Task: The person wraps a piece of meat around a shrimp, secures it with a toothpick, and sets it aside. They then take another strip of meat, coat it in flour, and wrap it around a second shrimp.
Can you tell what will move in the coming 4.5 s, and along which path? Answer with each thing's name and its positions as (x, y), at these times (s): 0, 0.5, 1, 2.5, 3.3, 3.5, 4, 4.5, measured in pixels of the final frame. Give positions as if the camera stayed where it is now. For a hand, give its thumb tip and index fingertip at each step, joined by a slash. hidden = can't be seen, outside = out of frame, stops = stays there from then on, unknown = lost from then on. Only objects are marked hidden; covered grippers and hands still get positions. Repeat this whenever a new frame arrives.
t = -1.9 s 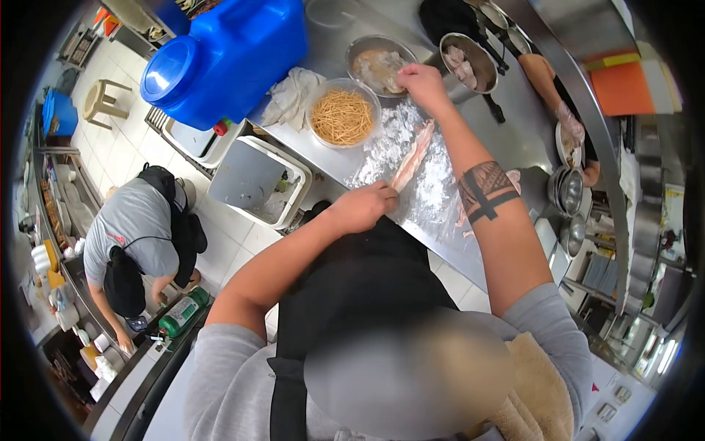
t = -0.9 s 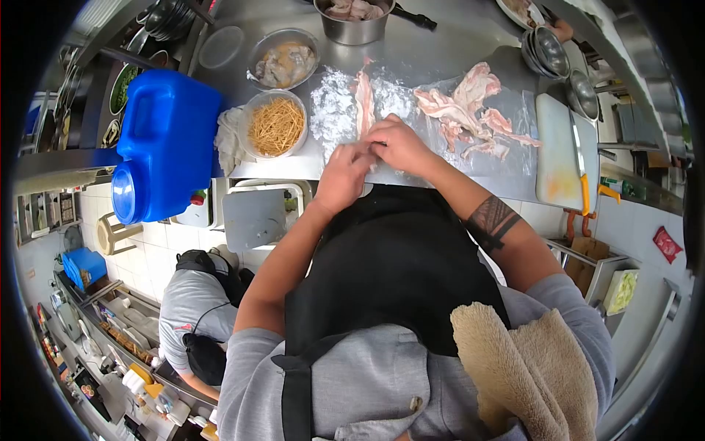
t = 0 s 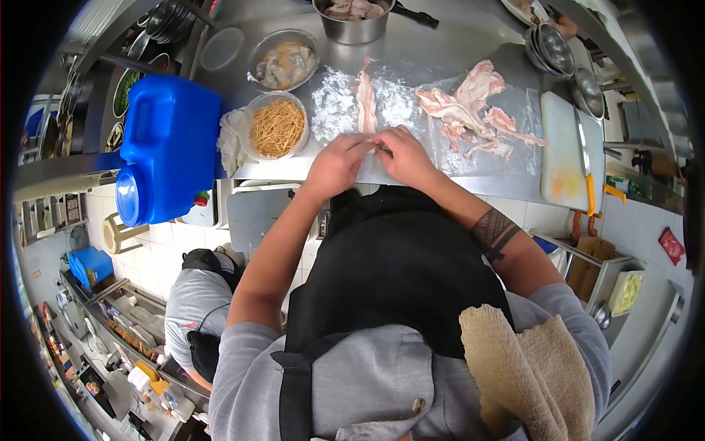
raw bacon strip: (366, 110) (365, 106) (366, 109) (367, 99) (366, 92) (372, 92) (366, 100) (370, 95)
left hand: (362, 155)/(372, 140) (365, 136)/(364, 120) (363, 146)/(369, 129) (357, 102)/(348, 100) (364, 85)/(354, 91) (368, 90)/(371, 76) (366, 100)/(367, 86) (366, 96)/(367, 78)
right hand: (381, 150)/(377, 139) (374, 143)/(374, 130) (375, 141)/(373, 131) (377, 97)/(382, 94) (377, 82)/(380, 87) (383, 82)/(383, 78) (375, 98)/(374, 90) (373, 81)/(375, 86)

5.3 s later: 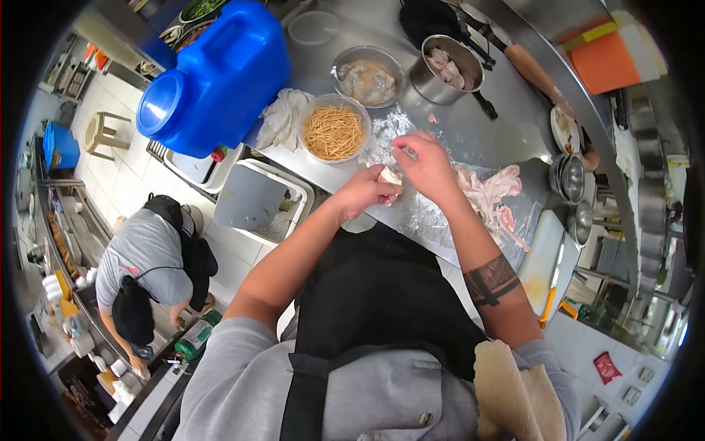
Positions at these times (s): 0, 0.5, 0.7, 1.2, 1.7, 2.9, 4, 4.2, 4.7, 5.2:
raw bacon strip: (389, 179) (378, 191) (376, 184) (412, 169) (432, 170) (436, 164) hidden hidden hidden hidden
wooden toothpick: hidden hidden hidden (430, 188) (445, 185) hidden hidden hidden hidden hidden
left hand: (400, 185)/(399, 177) (389, 198)/(382, 184) (391, 197)/(384, 184) (401, 139)/(420, 157) (425, 146)/(435, 152) (439, 147)/(445, 146) (435, 210)/(436, 198) (459, 228)/(466, 212) (463, 200)/(473, 191) (470, 204)/(483, 196)
right hand: (398, 149)/(395, 145) (359, 123)/(360, 116) (370, 121)/(375, 114) (435, 188)/(441, 192) (449, 188)/(457, 189) (440, 167)/(440, 169) (470, 239)/(472, 235) (489, 243)/(493, 238) (492, 207)/(495, 200) (482, 201)/(490, 200)

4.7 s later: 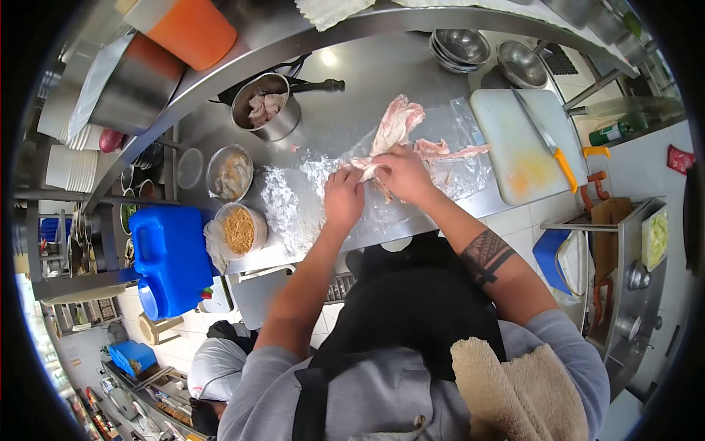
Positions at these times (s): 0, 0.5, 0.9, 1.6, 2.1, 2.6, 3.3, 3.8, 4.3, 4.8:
raw bacon strip: (366, 166) (376, 170) (375, 174) (402, 165) (400, 165) (418, 161) (377, 160) (354, 171) (314, 203) (307, 205)
bunch of bacon scraps: (437, 150) (437, 150) (437, 150) (442, 144) (462, 149) (465, 137) (461, 149) stops
left hand: (360, 184)/(361, 170) (366, 183)/(367, 167) (364, 189)/(373, 171) (372, 191)/(382, 183) (354, 188)/(359, 180) (401, 161)/(406, 148) (343, 153)/(352, 150) (341, 155)/(346, 153) (289, 176)/(291, 172) (285, 160)/(284, 149)
right hand: (381, 167)/(380, 158) (372, 170)/(377, 161) (376, 163)/(382, 165) (429, 135)/(427, 135) (481, 125)/(476, 124) (429, 162)/(422, 135) (485, 141)/(480, 139) (384, 168)/(378, 146) (316, 220)/(315, 225) (311, 237)/(320, 251)

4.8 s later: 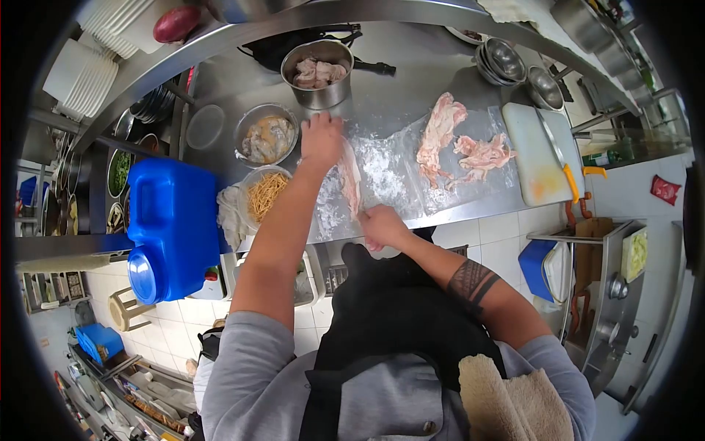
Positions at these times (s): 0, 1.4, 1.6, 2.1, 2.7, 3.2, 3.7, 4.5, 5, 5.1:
raw bacon strip: (480, 158) (481, 163) (482, 160) (470, 160) (405, 184) (358, 191) (355, 179) (344, 159) (341, 174) (341, 174)
left hand: (338, 128)/(338, 118) (487, 170)/(494, 154) (485, 166)/(490, 154) (466, 157)/(465, 156) (380, 159)/(380, 157) (340, 146)/(341, 141) (345, 137)/(344, 134) (355, 191)/(352, 180) (359, 211)/(350, 192) (355, 217)/(352, 202)
right hand: (358, 213)/(364, 230) (498, 171)/(497, 162) (503, 160)/(498, 151) (484, 161)/(482, 154) (425, 188)/(419, 193) (363, 216)/(365, 223) (362, 209)/(375, 220) (364, 201)/(361, 198) (280, 132)/(263, 135) (278, 134)/(266, 137)

